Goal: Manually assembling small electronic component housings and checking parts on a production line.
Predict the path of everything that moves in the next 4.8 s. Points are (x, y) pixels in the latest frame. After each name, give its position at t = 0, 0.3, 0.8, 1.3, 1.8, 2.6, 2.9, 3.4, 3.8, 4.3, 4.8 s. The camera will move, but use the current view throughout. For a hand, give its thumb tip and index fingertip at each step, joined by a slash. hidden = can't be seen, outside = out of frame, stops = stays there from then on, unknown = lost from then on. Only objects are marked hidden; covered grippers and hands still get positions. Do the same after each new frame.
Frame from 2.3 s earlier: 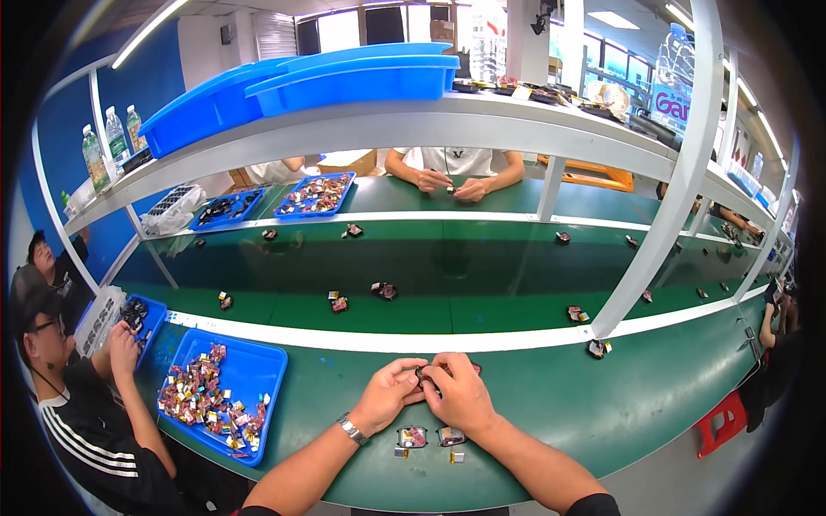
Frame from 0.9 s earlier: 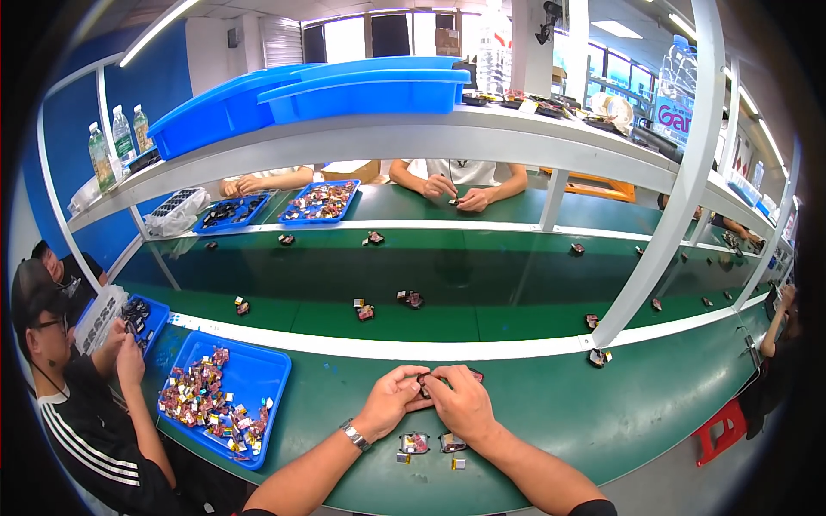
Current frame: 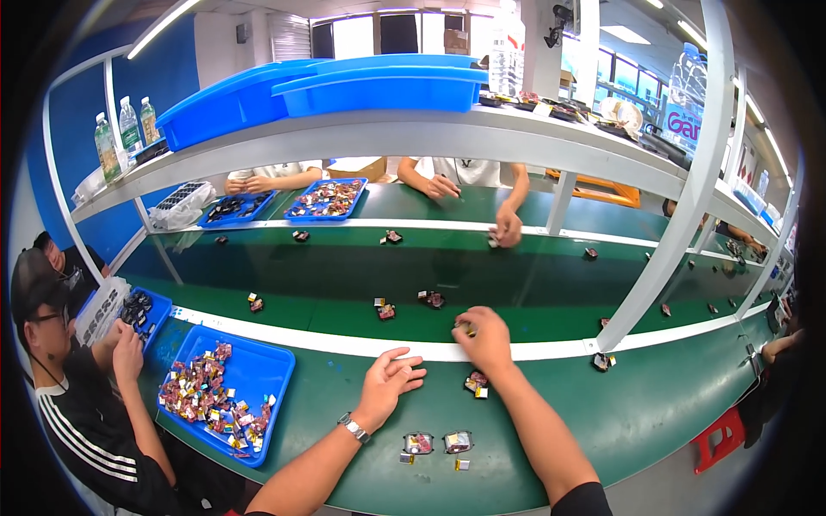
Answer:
small black housing with circuit board and battery: (465, 329) (495, 322) (562, 305) stops
small black housing with circuit board and battery: (432, 299) (432, 299) (429, 354) (430, 388) (431, 387) (435, 388) (434, 387) stops
left hand: (407, 368)/(408, 353) (407, 370)/(412, 361) (395, 358)/(411, 362) (418, 380)/(429, 368) (422, 387)/(431, 376) (422, 393)/(432, 379) (421, 390)/(430, 379) stops
right hand: (458, 334)/(461, 317) (446, 311)/(463, 286) (438, 366)/(436, 326) (441, 402)/(436, 386) (433, 400)/(433, 392) (432, 400)/(431, 394) (431, 400)/(430, 391) stops

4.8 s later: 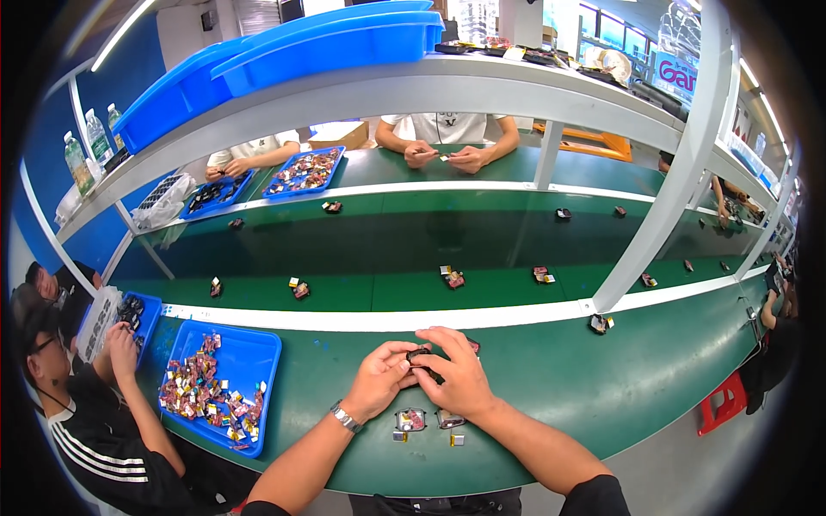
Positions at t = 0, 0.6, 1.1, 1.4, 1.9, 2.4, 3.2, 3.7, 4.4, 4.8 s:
small black housing with circuit board and battery: (418, 356) (409, 354) (402, 356) (402, 359) (403, 360) (415, 360) (475, 308) stops
small black housing with circuit board and battery: (453, 279) (453, 279) (453, 279) (453, 279) (453, 279) (453, 279) (453, 279) (520, 285) (521, 294) (491, 334)
right hand: (421, 371)/(418, 360) (417, 375)/(410, 362) (424, 368)/(419, 359) (424, 368)/(418, 359) (425, 367)/(419, 357) (424, 368)/(420, 355) (480, 299)/(492, 278) (515, 282)/(531, 272) (512, 281)/(533, 274) (500, 300)/(514, 275)

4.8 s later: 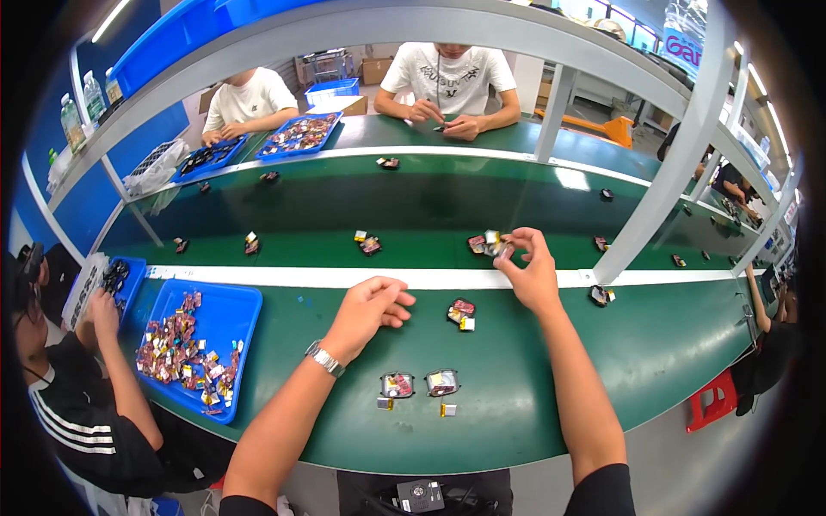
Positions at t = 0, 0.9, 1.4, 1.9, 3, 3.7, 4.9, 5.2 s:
small black housing with circuit board and battery: (503, 248) (411, 321) (407, 316) (421, 322) (411, 315) (415, 307) (408, 312) (409, 313)
left hand: (394, 289)/(403, 290) (415, 325)/(425, 311) (411, 332)/(424, 309) (414, 332)/(425, 312) (408, 320)/(421, 308) stops
right hand: (499, 263)/(515, 238) (434, 337)/(429, 325) (427, 333)/(426, 328) (426, 345)/(424, 336) (421, 338)/(414, 324) (418, 335)/(413, 321) (427, 327)/(422, 315) (428, 326)/(425, 316)

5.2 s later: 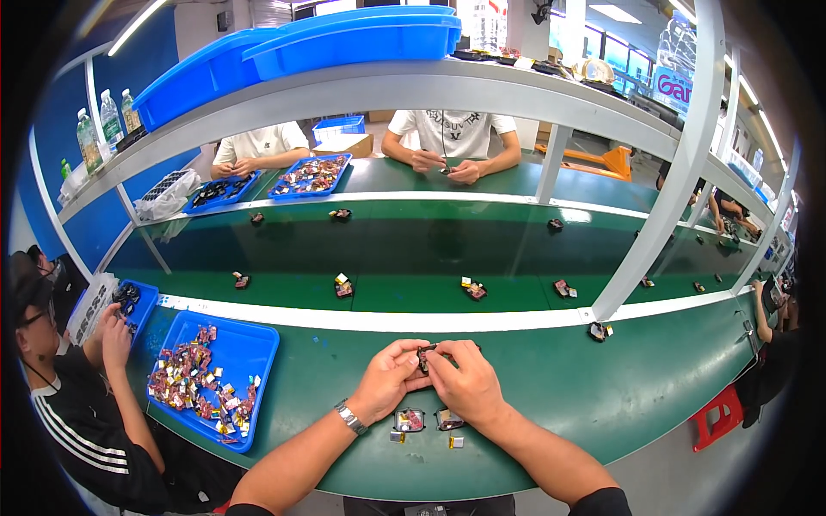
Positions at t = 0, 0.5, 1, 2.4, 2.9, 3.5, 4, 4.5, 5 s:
small black housing with circuit board and battery: (426, 357) (430, 359) (435, 303) (477, 293) stops
small black housing with circuit board and battery: (475, 290) (475, 290) (475, 290) (428, 364) (420, 363) (426, 363) stops
left hand: (416, 356)/(425, 345) (418, 357)/(426, 346) (401, 340)/(399, 319) (417, 357)/(435, 351) (416, 359)/(430, 347) (423, 367)/(433, 348) (423, 369)/(436, 353) (420, 362)/(434, 351) (422, 363)/(434, 351)
right hand: (436, 365)/(434, 357) (436, 367)/(432, 358) (434, 312)/(435, 298) (435, 376)/(432, 347) (436, 368)/(432, 355) (436, 372)/(436, 366) (436, 377)/(434, 372) (433, 375)/(431, 367) (435, 374)/(430, 363)

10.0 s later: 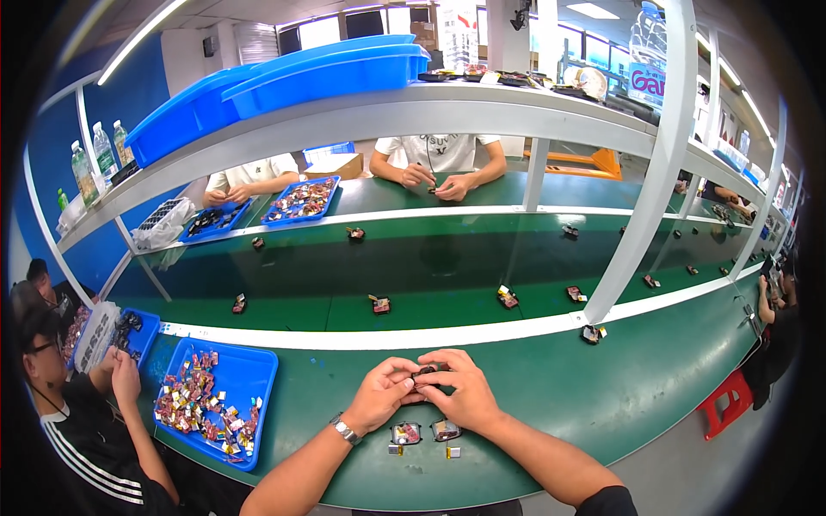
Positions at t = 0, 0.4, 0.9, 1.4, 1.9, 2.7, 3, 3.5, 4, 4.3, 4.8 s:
small black housing with circuit board and battery: (426, 374) (426, 376) (428, 375) (410, 373) (406, 380) (461, 307) stops
small black housing with circuit board and battery: (508, 298) (508, 298) (508, 298) (508, 298) (508, 298) (508, 298) (495, 306) (473, 318) (388, 385) stops
left hand: (410, 379)/(415, 369) (408, 381)/(410, 371) (407, 380)/(409, 369) (410, 375)/(413, 362) (415, 377)/(418, 364) (407, 367)/(406, 344) (406, 371)/(411, 356) (403, 365)/(417, 359) (418, 376)/(432, 363) stops
right hand: (424, 388)/(420, 379) (423, 392)/(418, 380) (422, 391)/(416, 380) (428, 381)/(423, 373) (431, 381)/(424, 370) (458, 314)/(463, 298) (515, 292)/(531, 275) (498, 330)/(508, 295) (436, 386)/(432, 359) (437, 381)/(433, 363) (441, 382)/(433, 375)

